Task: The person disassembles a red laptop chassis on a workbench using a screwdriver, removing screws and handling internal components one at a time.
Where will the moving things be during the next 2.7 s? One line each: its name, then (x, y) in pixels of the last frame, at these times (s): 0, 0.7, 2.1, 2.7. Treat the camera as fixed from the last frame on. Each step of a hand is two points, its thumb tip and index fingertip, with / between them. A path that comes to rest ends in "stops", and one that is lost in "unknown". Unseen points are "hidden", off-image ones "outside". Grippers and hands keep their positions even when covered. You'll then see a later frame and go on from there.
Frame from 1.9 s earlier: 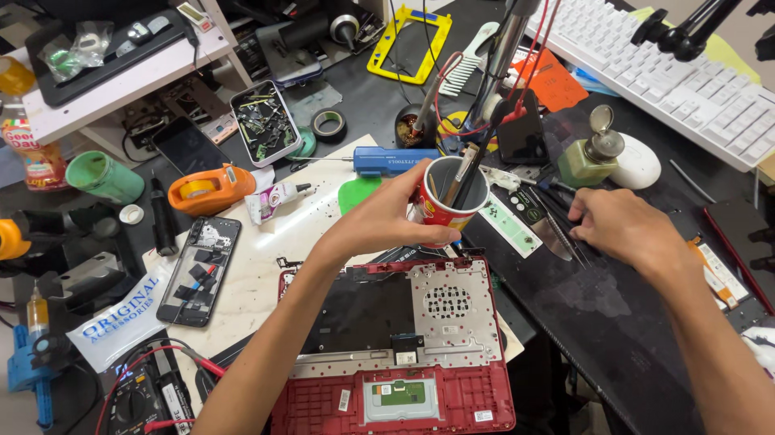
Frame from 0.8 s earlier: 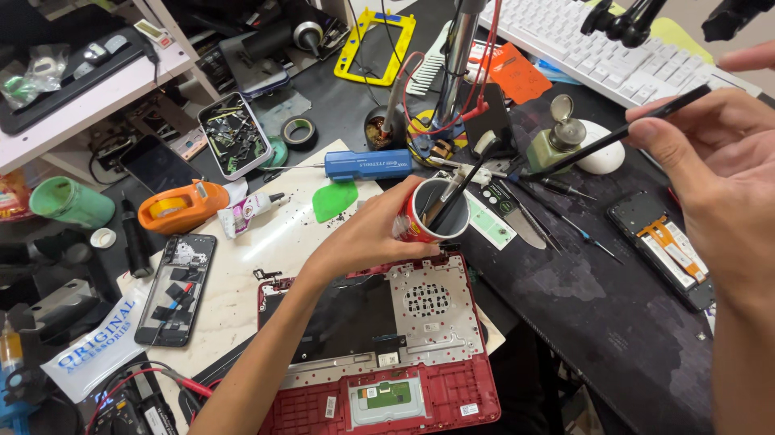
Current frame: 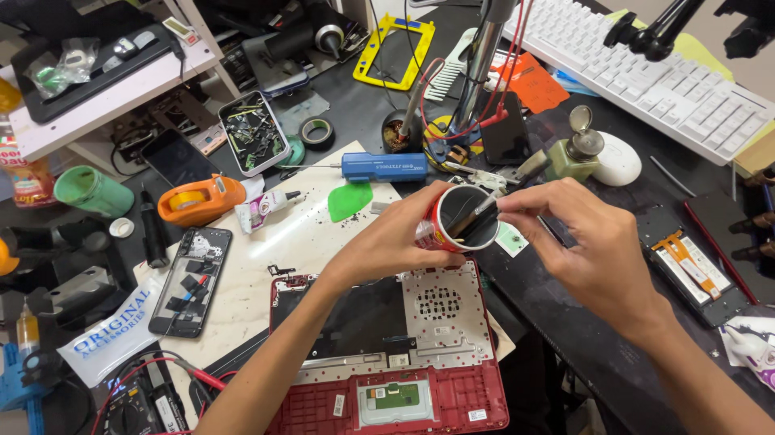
red cylindrical can holding brushes: (458, 222) (492, 226) (708, 91) (598, 80)
left hand: (459, 267)/(462, 197) (499, 266)/(485, 196) (585, 289)/(589, 253) (557, 273)/(565, 240)
right hand: (509, 219)/(512, 199) (481, 265)/(511, 197) (684, 112)/(749, 74) (584, 91)/(614, 63)

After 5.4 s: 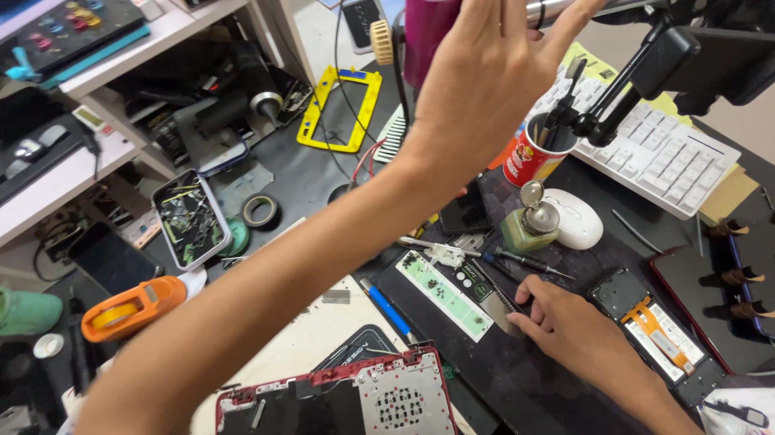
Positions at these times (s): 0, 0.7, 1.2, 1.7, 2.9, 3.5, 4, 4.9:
silver metal craft knife: (434, 247) (434, 247) (434, 247) hidden (487, 249) (527, 306) (615, 127) hidden
crumpled white tissue: (446, 255) (446, 255) (446, 255) hidden hidden hidden (467, 290) (501, 218)
right hand: (510, 319)/(526, 308) (513, 316)/(527, 296) (515, 315)/(531, 300) (536, 301)/(540, 284) (524, 333)/(512, 301) (539, 343)/(535, 335) (645, 116)/(646, 119) (572, 326)/(575, 315)

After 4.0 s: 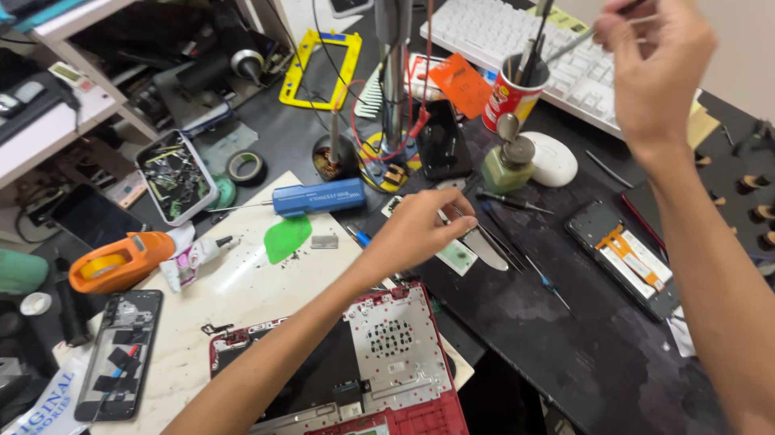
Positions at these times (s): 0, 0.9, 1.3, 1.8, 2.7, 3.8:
green bottle with metal cap: (509, 164) (509, 164) (515, 156) (523, 153) (258, 134) (279, 131)
crumpled white tissue: (446, 215) (479, 148) hidden hidden (475, 137) (475, 137)
left hand: (470, 224)/(466, 215) (466, 153)/(483, 138) (520, 183)/(501, 118) (533, 171)/(521, 109) (267, 144)/(234, 102) (395, 174)/(405, 152)
right hand: (608, 21)/(608, 24) (540, 236)/(544, 228) (586, 204)/(593, 192) (601, 196)/(608, 178) (429, 268)/(424, 243) (503, 233)/(510, 211)

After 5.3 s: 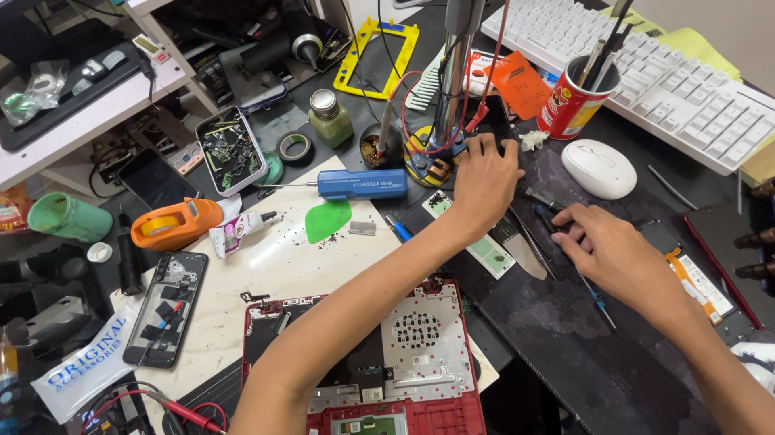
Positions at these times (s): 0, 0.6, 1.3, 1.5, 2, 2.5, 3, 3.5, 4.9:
dark purple smartphone: (492, 121) (492, 109) (482, 104) (475, 100) (478, 101) (506, 172) (591, 188) (742, 226) (722, 205)
left hand: (520, 171)/(505, 148) (531, 149)/(506, 128) (538, 139)/(515, 120) (542, 141)/(516, 115) (516, 139)/(505, 112) (485, 181)/(478, 154) (546, 201)/(560, 190) (657, 262)/(660, 254) (630, 265)/(631, 260)
right hand: (559, 239)/(562, 224) (554, 239)/(562, 225) (553, 239)/(563, 225) (553, 241)/(561, 226) (555, 242)/(560, 227) (567, 238)/(573, 222) (631, 187)/(572, 157) (711, 252)/(750, 198) (712, 236)/(759, 202)

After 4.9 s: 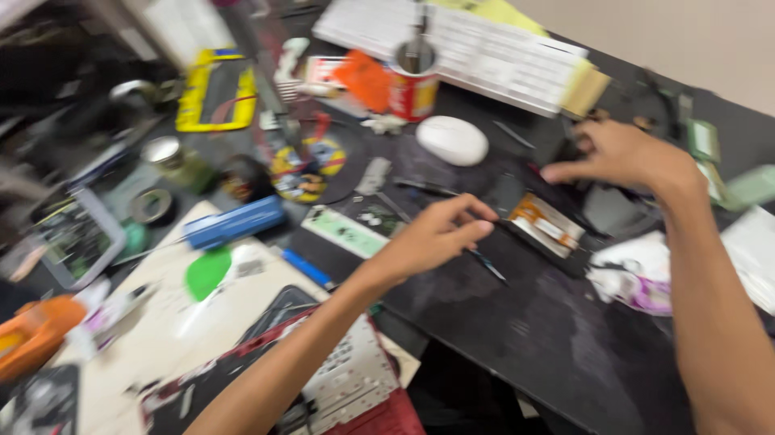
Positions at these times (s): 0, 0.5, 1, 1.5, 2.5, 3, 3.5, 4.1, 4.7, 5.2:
circuit board holder with brass posts: (618, 124) (684, 144) (665, 136) (616, 134) (647, 112) (703, 95) (694, 99) (694, 93) (693, 87) (693, 82)
gray USB cable: (513, 134) (513, 134) (513, 134) (513, 134) (513, 134) (513, 134) (513, 134) (513, 134) (513, 134) (591, 103)
left hand: (488, 229)/(492, 223) (558, 193)/(567, 176) (570, 201)/(610, 189) (587, 217)/(620, 184) (649, 184)/(626, 157) (601, 147)/(617, 137) (592, 143)/(595, 144) (600, 139)/(595, 133) (601, 130)/(607, 122) (592, 114)/(619, 80)
right hand: (554, 180)/(581, 140) (629, 165)/(678, 111) (622, 176)/(628, 108) (620, 167)/(613, 100) (650, 151)/(646, 86) (679, 145)/(681, 78) (671, 147)/(672, 77) (682, 141)/(687, 69) (685, 138)/(691, 65) (688, 133)/(700, 56)

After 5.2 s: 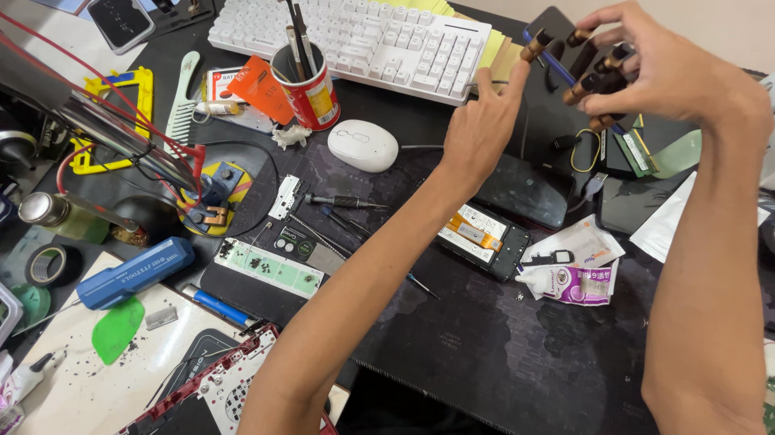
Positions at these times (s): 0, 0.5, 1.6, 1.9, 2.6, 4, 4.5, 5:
circuit board holder with brass posts: (574, 63) (593, 56) (516, 118) (514, 114) (520, 119) hidden hidden hidden
gray USB cable: (499, 85) (537, 66) (420, 150) (409, 169) (443, 187) (387, 126) (271, 106) (328, 278)
left hand: (497, 99)/(516, 61) (500, 60)/(498, 39) (404, 49)/(405, 46) (419, 108)/(424, 115) (422, 115)/(422, 110) (337, 168)/(326, 175) (138, 173)/(174, 158) (257, 245)/(287, 248)
right hand: (588, 111)/(589, 29) (600, 107)/(612, 14) (535, 154)/(522, 79) (531, 155)/(524, 78) (519, 132)/(522, 62) (453, 102)/(445, 127) (387, 150)/(383, 159) (359, 292)/(350, 276)

